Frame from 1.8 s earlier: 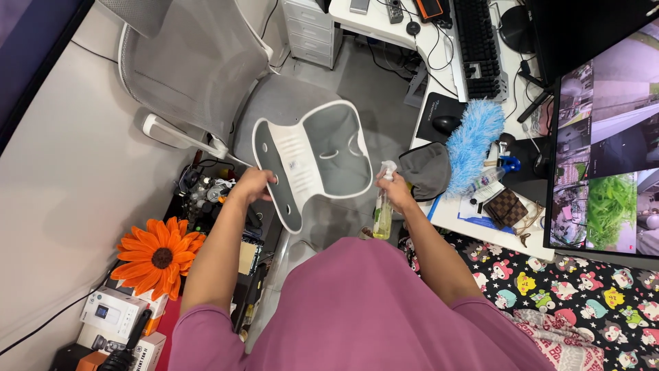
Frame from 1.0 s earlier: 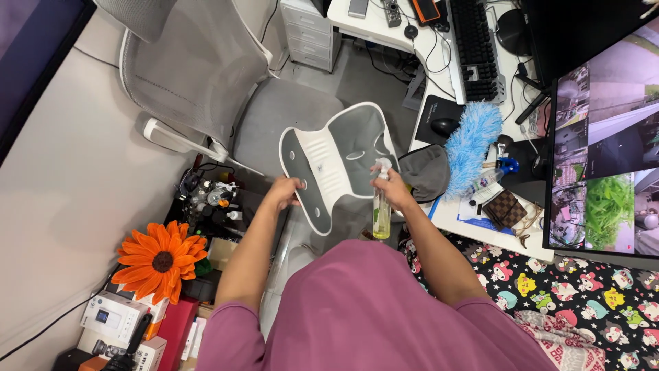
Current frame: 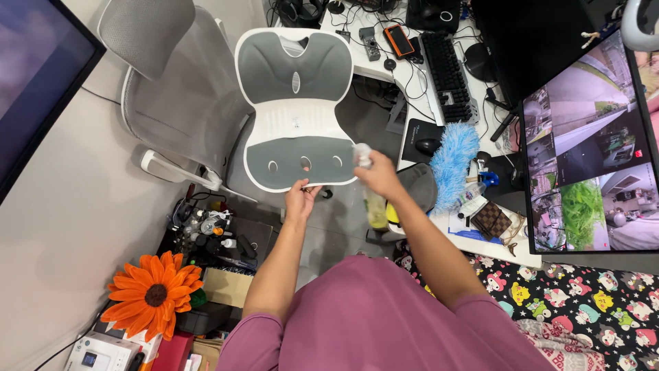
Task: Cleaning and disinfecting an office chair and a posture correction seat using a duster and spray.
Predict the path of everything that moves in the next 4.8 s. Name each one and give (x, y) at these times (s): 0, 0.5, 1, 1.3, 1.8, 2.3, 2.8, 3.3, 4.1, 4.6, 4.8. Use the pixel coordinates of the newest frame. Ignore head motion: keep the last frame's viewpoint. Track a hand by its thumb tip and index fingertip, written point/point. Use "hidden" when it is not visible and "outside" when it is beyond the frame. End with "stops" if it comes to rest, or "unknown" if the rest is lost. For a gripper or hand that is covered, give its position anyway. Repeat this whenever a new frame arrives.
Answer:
gray and white posture correction seat: (298, 120) (316, 118) (324, 102) (343, 87) (362, 77) (340, 71) (321, 67) (336, 64) (346, 55) (352, 54) (353, 52)
spray bottle of yellow liquid: (373, 198) (373, 160) (493, 154) (486, 188) (481, 184) (470, 177) stops
fluffy blue duster: (452, 167) (452, 167) (452, 167) (452, 167) (452, 167) (451, 142) (444, 139) (445, 124) stops
yellow and gray cloth with black trim: (416, 190) (416, 190) (416, 190) (416, 190) (416, 190) (416, 190) (416, 190) (409, 162) (461, 137) (455, 146) (463, 138)
small gray wiping cloth: hidden hidden hidden hidden hidden hidden hidden hidden (482, 159) (470, 170) (492, 155)
left hand: (305, 180)/(306, 171) (312, 182)/(315, 171) (314, 172)/(317, 164) (327, 160)/(331, 150) (342, 152)/(346, 144) (319, 142)/(324, 138) (298, 130)/(304, 122) (310, 127)/(316, 119) (321, 119)/(325, 118) (325, 117)/(330, 112) (326, 118)/(331, 113)
right hand: (355, 172)/(357, 162) (358, 136)/(363, 127) (478, 138)/(490, 126) (488, 160)/(498, 161) (494, 160)/(523, 167) (409, 211)/(424, 208) (420, 212)/(426, 211) (427, 172)/(435, 175) (506, 140)/(493, 146) (470, 166)/(476, 168) (525, 148)/(523, 148)

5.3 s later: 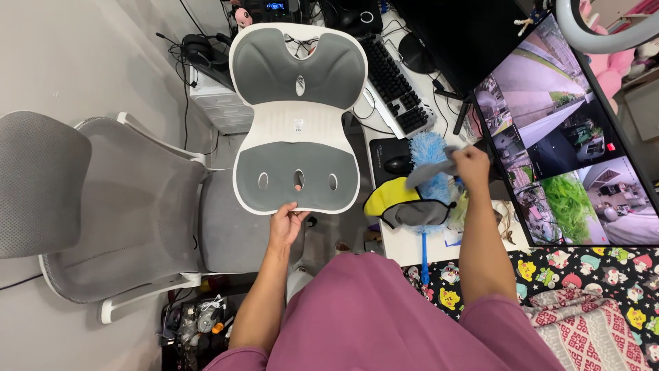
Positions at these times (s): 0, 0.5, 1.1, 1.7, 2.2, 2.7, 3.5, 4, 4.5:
gray and white posture correction seat: (299, 124) (303, 128) (291, 136) (305, 140) (299, 146) (281, 153) (270, 165) (268, 193) (279, 193)
small gray wiping cloth: (432, 170) (346, 150) (319, 167) (266, 166) (240, 201) (286, 176) (329, 157) (319, 158) (334, 158)
left hand: (292, 202)/(297, 195) (299, 206)/(303, 196) (292, 220)/(296, 212) (298, 234)/(303, 219) (294, 233)/(296, 225) (290, 247)/(289, 229) (280, 261)/(280, 242) (226, 231)/(231, 217) (210, 179)/(210, 176)
right hand: (451, 157)/(457, 157) (342, 152)/(355, 151) (323, 188)/(321, 170) (280, 183)/(275, 167) (261, 214)/(255, 193) (289, 192)/(289, 183) (325, 173)/(329, 163) (321, 177)/(319, 173) (333, 180)/(330, 172)

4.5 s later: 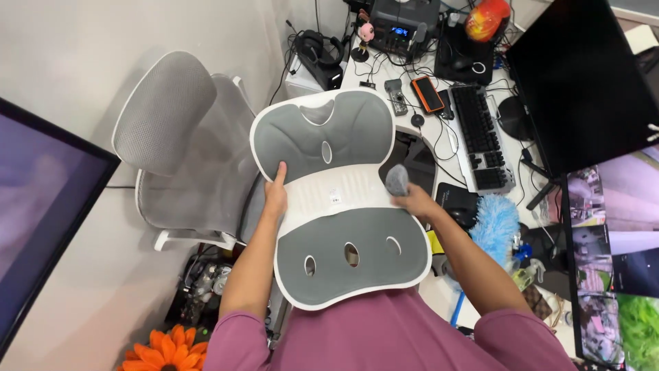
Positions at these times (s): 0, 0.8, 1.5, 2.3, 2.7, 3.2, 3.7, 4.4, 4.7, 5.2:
gray and white posture correction seat: (336, 196) (355, 185) (357, 191) (374, 198) (382, 204) (378, 209) (339, 191) (294, 206) (265, 199) (271, 211)
small gray wiping cloth: (397, 180) (354, 179) (368, 172) (389, 155) (345, 156) (338, 148) (404, 123) (314, 120) (336, 160) (359, 230)
left hand: (281, 163)/(280, 160) (307, 185)/(309, 184) (310, 189)/(312, 186) (335, 199)/(334, 190) (339, 202)/(338, 194) (338, 208)/(334, 201) (299, 194)/(294, 185) (232, 219)/(235, 222) (218, 226)/(223, 224) (240, 228)/(234, 229)
right hand: (390, 201)/(389, 192) (351, 186)/(353, 177) (352, 185)/(360, 177) (382, 162)/(381, 148) (361, 155)/(360, 146) (347, 162)/(345, 154) (397, 119)/(399, 117) (304, 142)/(310, 136) (333, 168)/(335, 161) (356, 225)/(359, 225)

